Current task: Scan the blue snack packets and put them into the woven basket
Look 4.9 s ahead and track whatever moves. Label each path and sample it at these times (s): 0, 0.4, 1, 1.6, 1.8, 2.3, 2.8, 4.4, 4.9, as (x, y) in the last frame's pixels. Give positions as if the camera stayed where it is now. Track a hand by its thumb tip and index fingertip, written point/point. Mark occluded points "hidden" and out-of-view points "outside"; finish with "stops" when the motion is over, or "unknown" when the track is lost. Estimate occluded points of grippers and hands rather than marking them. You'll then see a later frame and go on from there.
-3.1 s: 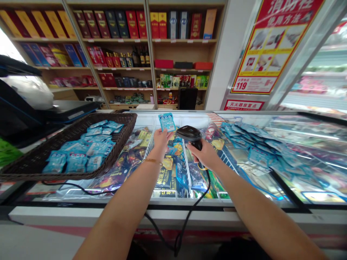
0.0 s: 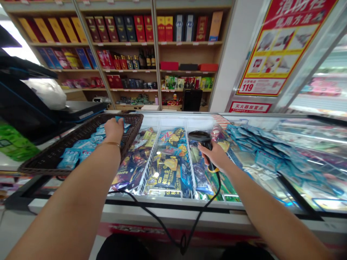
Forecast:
black barcode scanner: (202, 141) (204, 139) (206, 137) (204, 138) (203, 138) (200, 139) (200, 139) (221, 129) (214, 137)
blue snack packet: (121, 122) (142, 126) (176, 132) (172, 128) (172, 129) (172, 126) (173, 127) hidden hidden
right hand: (196, 146)/(201, 147) (197, 144)/(202, 145) (199, 143)/(204, 144) (198, 145)/(203, 146) (198, 145)/(202, 146) (195, 149)/(199, 149) (196, 149)/(199, 149) (212, 132)/(217, 136) (207, 140)/(211, 143)

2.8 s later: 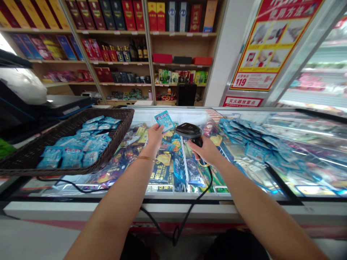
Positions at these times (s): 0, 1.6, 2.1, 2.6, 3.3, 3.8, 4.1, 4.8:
black barcode scanner: (191, 133) (213, 122) (206, 131) (205, 131) (202, 131) (198, 133) stops
left hand: (167, 124)/(165, 124) (165, 113)/(163, 110) unknown
right hand: (187, 143)/(191, 143) (203, 125)/(209, 129) (198, 134)/(202, 137) (198, 136)/(201, 138) (196, 138)/(200, 140) (192, 142)/(197, 143) stops

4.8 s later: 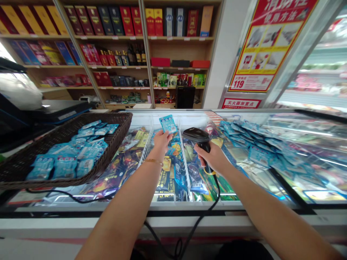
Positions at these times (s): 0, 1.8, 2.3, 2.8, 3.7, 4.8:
black barcode scanner: (199, 138) (224, 127) (199, 136) (199, 136) (198, 137) (195, 137)
blue snack packet: hidden hidden hidden (91, 127) (164, 119) (167, 121)
left hand: (170, 131)/(167, 131) (167, 115)/(167, 111) unknown
right hand: (193, 147)/(198, 148) (214, 131)/(219, 134) (191, 140)/(197, 143) (190, 142)/(196, 143) (191, 144)/(196, 144) (189, 148)/(193, 148)

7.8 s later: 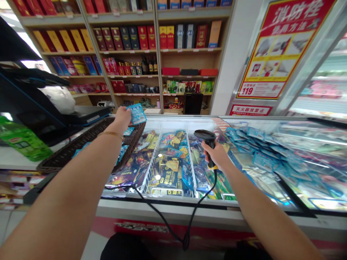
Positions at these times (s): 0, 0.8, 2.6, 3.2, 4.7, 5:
black barcode scanner: (208, 139) (205, 138) (269, 137) (324, 150) (207, 141) (206, 140)
blue snack packet: (136, 114) (181, 128) (225, 123) hidden hidden hidden
left hand: (132, 111)/(132, 111) (182, 133)/(178, 132) (224, 128)/(220, 125) (264, 132)/(263, 128) unknown
right hand: (200, 143)/(204, 144) (199, 145)/(203, 146) (257, 140)/(262, 143) (307, 149)/(316, 156) (199, 143)/(206, 146) (199, 144)/(205, 146)

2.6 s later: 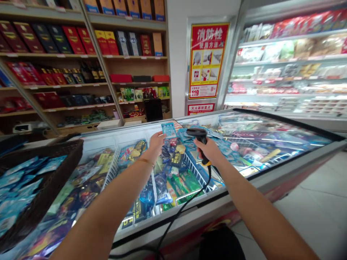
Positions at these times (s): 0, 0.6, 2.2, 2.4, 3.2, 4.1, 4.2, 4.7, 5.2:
black barcode scanner: (200, 136) (232, 138) (153, 153) (152, 153) (151, 153) (146, 155) (146, 154) (147, 153) (195, 136)
blue snack packet: hidden hidden hidden (49, 155) hidden (127, 144) (127, 143) (128, 145) (171, 132)
left hand: (169, 135)/(166, 133) (201, 131)/(200, 127) unknown
right hand: (193, 141)/(197, 143) (225, 139)/(230, 143) (145, 158)/(154, 158) (144, 159)/(153, 159) (144, 159)/(152, 158) (141, 164)/(147, 163) (141, 164)/(147, 164) (142, 162)/(148, 161) (187, 142)/(192, 143)

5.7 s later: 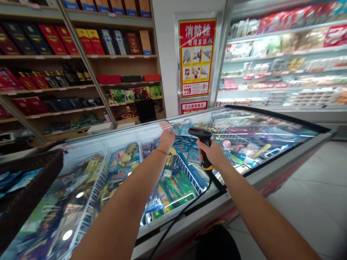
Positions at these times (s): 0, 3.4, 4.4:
black barcode scanner: (203, 138) (133, 161) (131, 163)
blue snack packet: (26, 178) hidden (112, 152)
right hand: (194, 141)/(199, 143) (126, 172)/(135, 169) (124, 175)/(133, 172)

